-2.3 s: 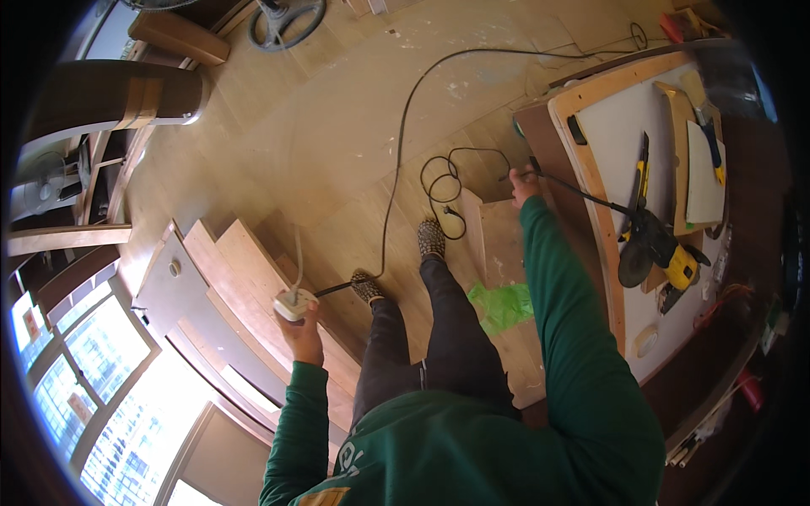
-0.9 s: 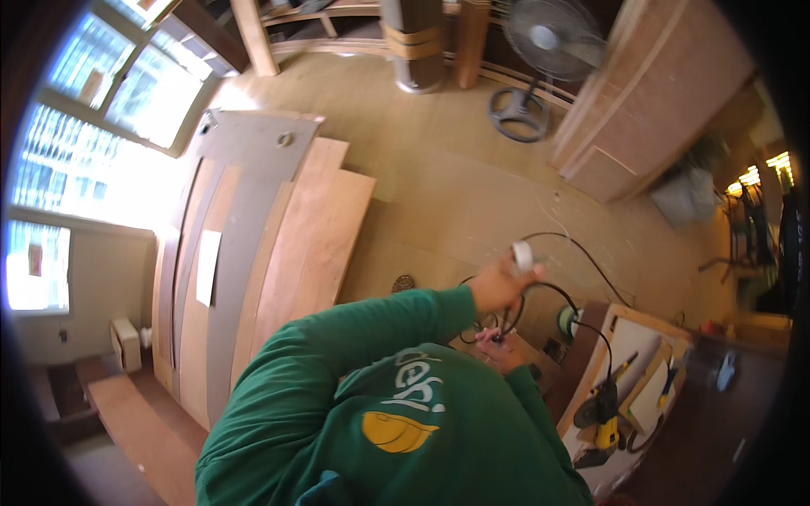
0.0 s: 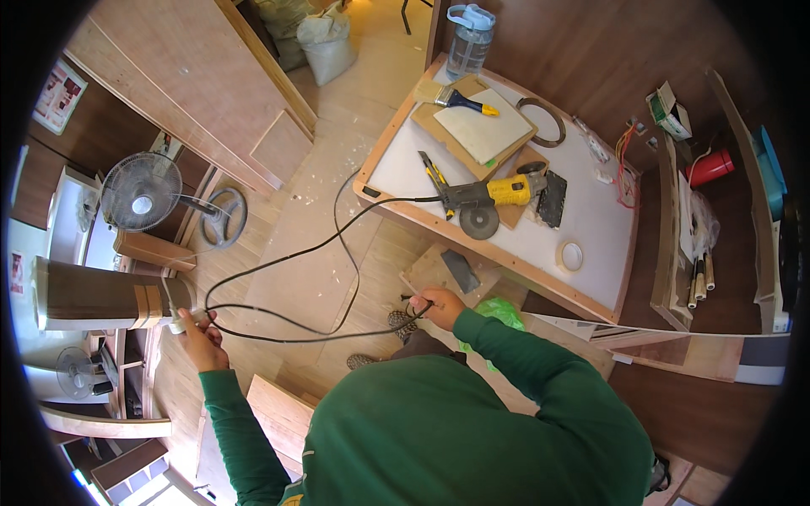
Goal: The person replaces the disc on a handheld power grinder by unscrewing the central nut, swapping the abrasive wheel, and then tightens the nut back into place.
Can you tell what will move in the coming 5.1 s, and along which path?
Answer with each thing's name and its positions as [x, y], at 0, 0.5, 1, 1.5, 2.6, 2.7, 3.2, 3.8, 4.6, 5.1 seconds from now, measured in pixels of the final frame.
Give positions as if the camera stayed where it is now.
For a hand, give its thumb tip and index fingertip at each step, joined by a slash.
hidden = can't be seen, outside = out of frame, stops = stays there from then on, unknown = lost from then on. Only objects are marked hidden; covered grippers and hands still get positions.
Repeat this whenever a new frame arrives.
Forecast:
white extension socket: [178, 324] [247, 323] [144, 390] [120, 418] [304, 330] [305, 329] [302, 340] [288, 328] [237, 378] [234, 378]
black grinder cord with plug: [323, 338] [318, 318] [301, 327] [290, 334] [369, 256] [370, 257] [374, 278] [357, 299] [339, 290] [299, 322]
left hand: [180, 310]/[189, 313] [249, 317]/[252, 315] [133, 389]/[152, 388] [114, 410]/[125, 413] [297, 329]/[301, 335] [297, 325]/[308, 327] [303, 338]/[300, 345] [300, 339]/[277, 337] [224, 393]/[229, 360] [218, 399]/[223, 356]
right hand: [411, 304]/[420, 306] [314, 305]/[315, 294] [390, 293]/[395, 285] [462, 269]/[464, 267] [373, 331]/[369, 333] [383, 337]/[382, 340] [333, 340]/[344, 344] [305, 322]/[313, 333] [285, 348]/[297, 343] [255, 369]/[269, 371]

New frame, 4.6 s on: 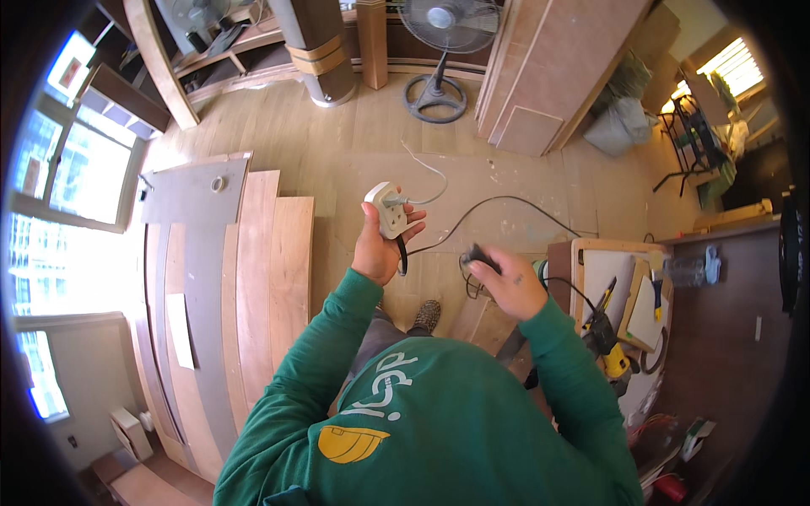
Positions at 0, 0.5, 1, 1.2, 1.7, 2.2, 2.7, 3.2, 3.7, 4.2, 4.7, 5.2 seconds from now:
white extension socket: [387, 210] [409, 217] [404, 216] [411, 219] [419, 217] [335, 225] [339, 225] [353, 204] [353, 204] [353, 204] [353, 204] hidden
yellow and black angle grinder: [610, 350] [610, 350] [610, 350] [610, 350] [610, 350] [610, 350] [611, 353] [633, 375] [583, 300] [500, 278] [481, 275] [434, 232]
black grinder cord with plug: [477, 261] [427, 235] [421, 234] [420, 235] [421, 237] [447, 273] [447, 273] [447, 273] [447, 273] [447, 273] [447, 273] hidden
left hand: [363, 201]/[398, 191] [378, 205]/[425, 191] [391, 207]/[422, 196] [395, 208]/[429, 197] [424, 220]/[436, 200] [354, 226]/[344, 219] [356, 225]/[339, 218] [344, 216]/[334, 205] [332, 353]/[345, 366] [365, 356]/[376, 347] [38, 339]/[43, 321] [85, 197]/[87, 187]
right hand: [475, 262]/[477, 269] [439, 239]/[436, 252] [431, 240]/[429, 244] [430, 239]/[427, 242] [431, 239]/[429, 243] [600, 333]/[582, 334] [621, 345]/[613, 346] [637, 381]/[630, 367] [593, 295]/[579, 280] [502, 274]/[496, 262] [480, 281]/[484, 278] [439, 260]/[461, 252]

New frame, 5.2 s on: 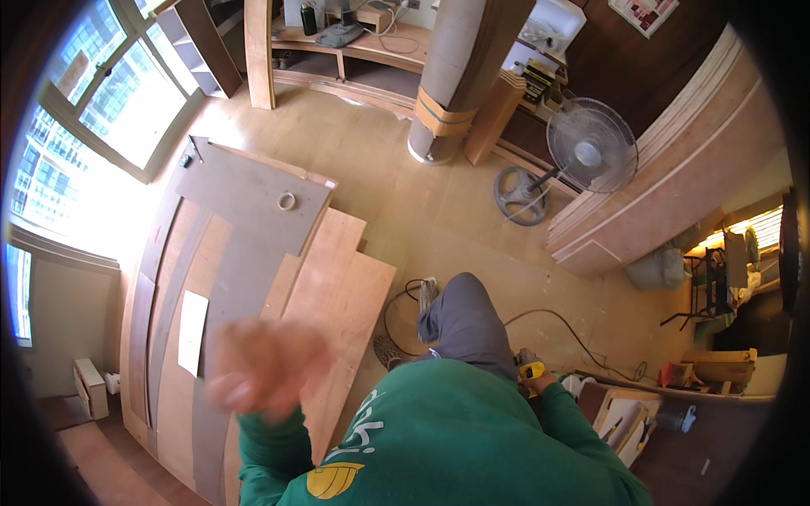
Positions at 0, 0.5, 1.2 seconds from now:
yellow and black angle grinder: [530, 371] [508, 247] hidden
left hand: [246, 392]/[254, 381] [305, 194]/[306, 195] [317, 162]/[311, 169]
right hand: [520, 387]/[533, 380] [500, 271]/[512, 266] [489, 177]/[505, 178]

